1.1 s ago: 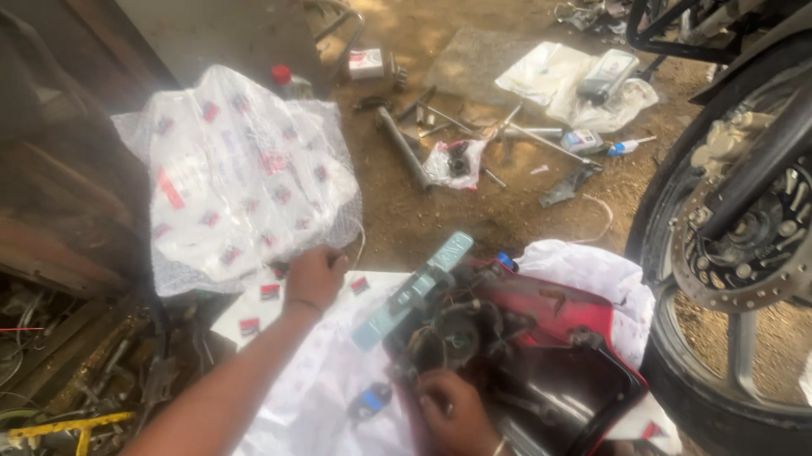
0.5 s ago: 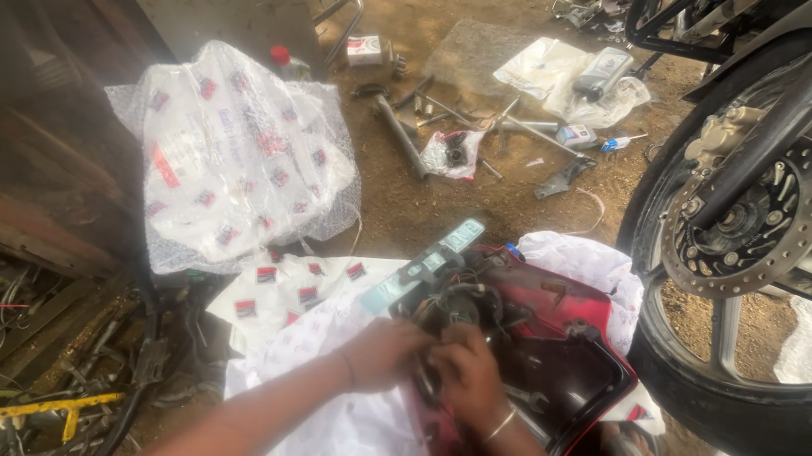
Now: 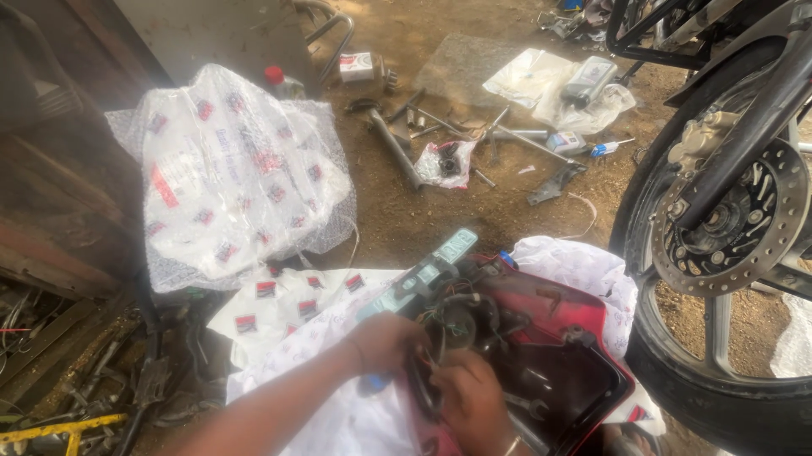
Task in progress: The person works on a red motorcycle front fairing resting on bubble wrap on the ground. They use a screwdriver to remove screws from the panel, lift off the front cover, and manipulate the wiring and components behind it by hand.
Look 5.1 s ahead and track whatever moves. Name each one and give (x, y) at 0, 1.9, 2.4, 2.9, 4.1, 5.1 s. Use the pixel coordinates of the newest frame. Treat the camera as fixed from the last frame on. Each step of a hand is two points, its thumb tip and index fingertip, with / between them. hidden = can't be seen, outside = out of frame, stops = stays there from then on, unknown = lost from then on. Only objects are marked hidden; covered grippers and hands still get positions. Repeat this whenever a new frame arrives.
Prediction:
headlight wiring harness: (431, 345) (416, 333) (413, 324) (412, 321) (414, 319) (421, 315)
left hand: (411, 364)/(427, 352) (402, 311)/(413, 317) (404, 312)/(414, 314) (399, 310)/(408, 310) (401, 315)/(404, 316) (402, 333)/(401, 326)

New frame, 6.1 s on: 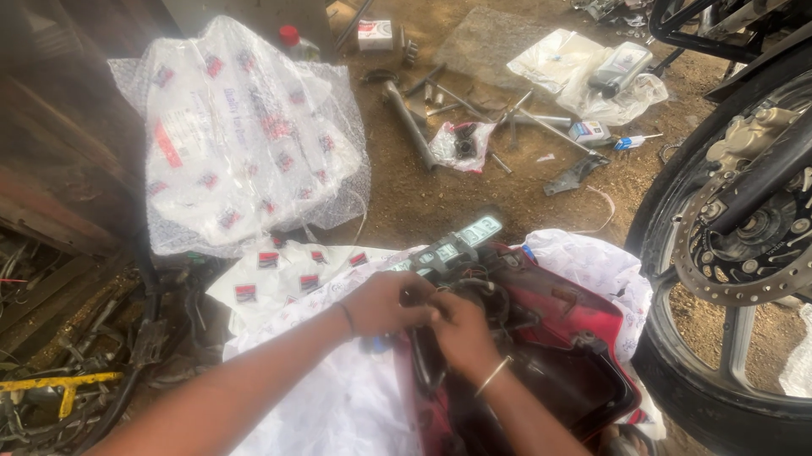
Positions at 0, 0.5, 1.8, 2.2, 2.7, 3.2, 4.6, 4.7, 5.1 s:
red motorcycle fairing with number plate: (514, 342) (514, 344) (500, 345) (501, 346) (503, 346) (477, 353) (464, 348) (468, 347) (479, 348)
plastic bottle with blue cap: (373, 345) (373, 345) (373, 345) (335, 357) (288, 372) (244, 387) hidden hidden hidden
headlight wiring harness: (431, 301) (428, 301) (431, 305) (446, 299) (446, 291) (427, 300) (431, 290) (436, 290) (451, 291)
left hand: (429, 308)/(428, 294) (408, 309)/(423, 299) (393, 247)/(374, 277) (414, 341)/(421, 305) (387, 338)/(388, 322) (275, 339)/(281, 331) (374, 350)/(380, 292) (377, 346)/(389, 285) (407, 304)/(426, 262)
right hand: (428, 309)/(424, 303) (429, 307)/(422, 315) (428, 322)/(430, 325) (501, 295)/(495, 290) (407, 334)/(399, 310) (419, 350)/(413, 323) (466, 328)/(464, 333) (449, 336)/(452, 340) (447, 337)/(450, 326)

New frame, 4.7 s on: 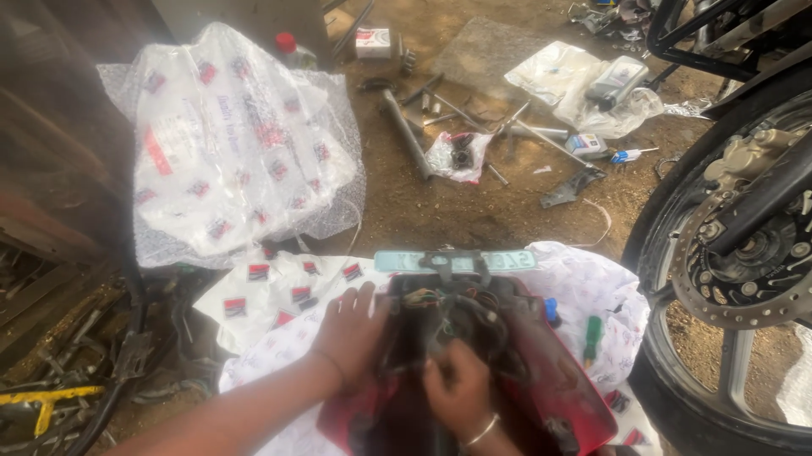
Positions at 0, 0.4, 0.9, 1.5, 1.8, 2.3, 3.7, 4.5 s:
red motorcycle fairing with number plate: (462, 366) (474, 368) (467, 368) (473, 363) (469, 377) (483, 374) (448, 378) (450, 380)
headlight wiring harness: (431, 307) (446, 307) (447, 311) (493, 309) (471, 336) (494, 332) (436, 293) (448, 332)
left hand: (369, 362)/(383, 300) (401, 319)/(422, 278) (413, 314)/(429, 296) (433, 314)/(438, 301) (418, 353)/(470, 309) (467, 352)/(478, 337) (438, 293)/(416, 284) (396, 367)/(426, 327)
right hand: (443, 354)/(446, 359) (441, 356)/(445, 344) (454, 321)/(448, 288) (534, 281)/(524, 281) (476, 358)/(478, 349) (519, 333)/(520, 320) (489, 324)/(489, 328) (465, 357)/(466, 337)

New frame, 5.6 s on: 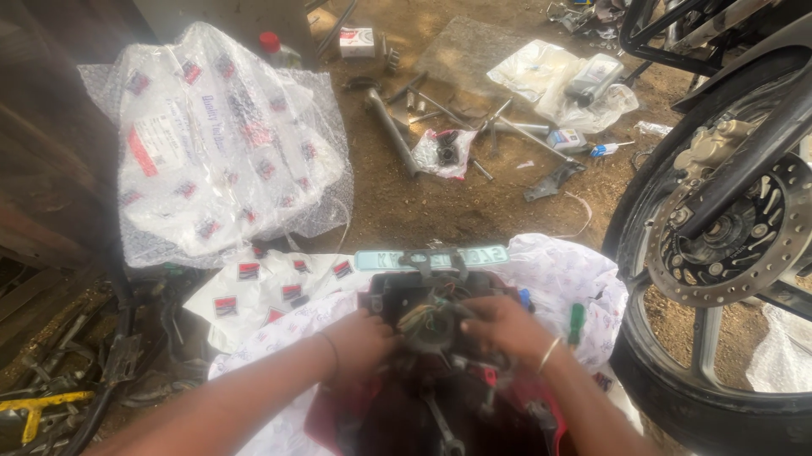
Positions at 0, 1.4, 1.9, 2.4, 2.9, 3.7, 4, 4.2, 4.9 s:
headlight wiring harness: (429, 317) (444, 308) (442, 313) (451, 307) (442, 312) (452, 324) (463, 324) (465, 320) (470, 312)
left hand: (384, 361)/(396, 344) (421, 325)/(420, 295) (423, 321)/(423, 314) (441, 319)/(441, 298) (422, 329)/(418, 311) (444, 339)/(436, 305) (451, 341)/(442, 312) (463, 324)/(453, 315) (466, 305)/(459, 304)
right hand: (466, 326)/(457, 314) (447, 314)/(455, 292) (456, 313)/(454, 299) (448, 317)/(457, 292) (437, 311)/(446, 295) (457, 341)/(461, 310) (461, 338)/(470, 303) (467, 317)/(474, 311) (477, 315)/(475, 309)

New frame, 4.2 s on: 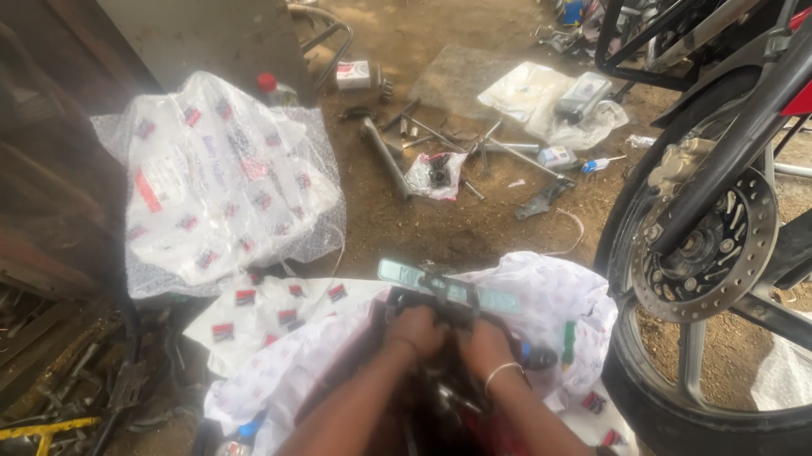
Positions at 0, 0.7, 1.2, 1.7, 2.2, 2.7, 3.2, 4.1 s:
red motorcycle fairing with number plate: (425, 383) (432, 377) (437, 373) (437, 375) (442, 382) (426, 401) (420, 392) (448, 386)
headlight wiring harness: (452, 336) (458, 328) (459, 326) (452, 319) (453, 335) (493, 350) (466, 350) (427, 340)
left hand: (447, 340)/(439, 331) (453, 321)/(447, 320) (443, 315)/(434, 314) (443, 314)/(438, 311) (444, 332)/(439, 322) (463, 415)/(482, 369) (458, 384)/(449, 325) (418, 348)/(406, 350)
right hand: (454, 333)/(462, 327) (465, 332)/(464, 325) (466, 328)/(464, 318) (457, 315)/(457, 312) (469, 333)/(463, 329) (536, 382)/(531, 377) (528, 379)/(511, 361) (475, 341)/(442, 325)

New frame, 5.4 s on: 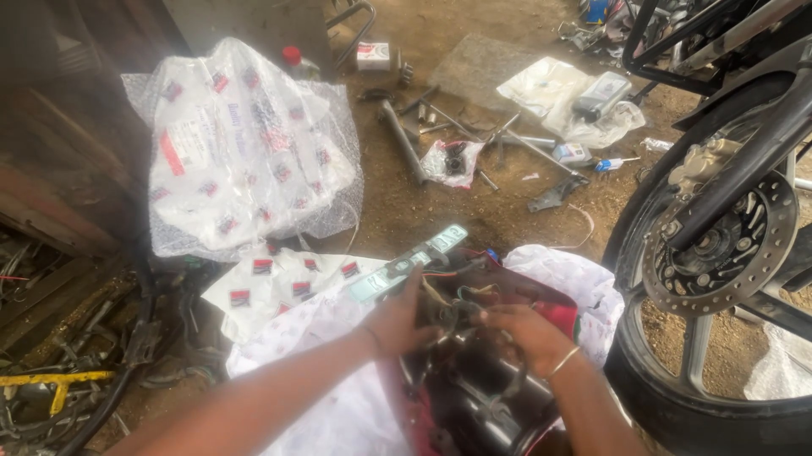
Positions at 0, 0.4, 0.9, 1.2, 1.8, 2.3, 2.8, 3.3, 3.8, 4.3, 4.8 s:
headlight wiring harness: (452, 310) (446, 327) (425, 317) (433, 303) (440, 318) (402, 362) (431, 324) (449, 330) (447, 328) (432, 326) (447, 318)
left hand: (431, 316)/(409, 258) (430, 339)/(430, 290) (398, 253)/(396, 252) (417, 259)/(425, 250) (433, 278)/(432, 284) (393, 205)/(401, 223) (453, 284)/(436, 266) (452, 309)/(436, 305) (420, 323)/(428, 311) (410, 316)/(419, 295) (427, 309)/(441, 303)
right hand: (482, 315)/(473, 324) (448, 375)/(441, 366) (424, 382)/(426, 374) (425, 353)/(439, 344) (392, 333)/(398, 330) (397, 377)/(396, 377) (429, 350)/(433, 342) (465, 340)/(466, 329) (469, 328)/(468, 330) (443, 363)/(428, 346) (470, 317)/(462, 316)

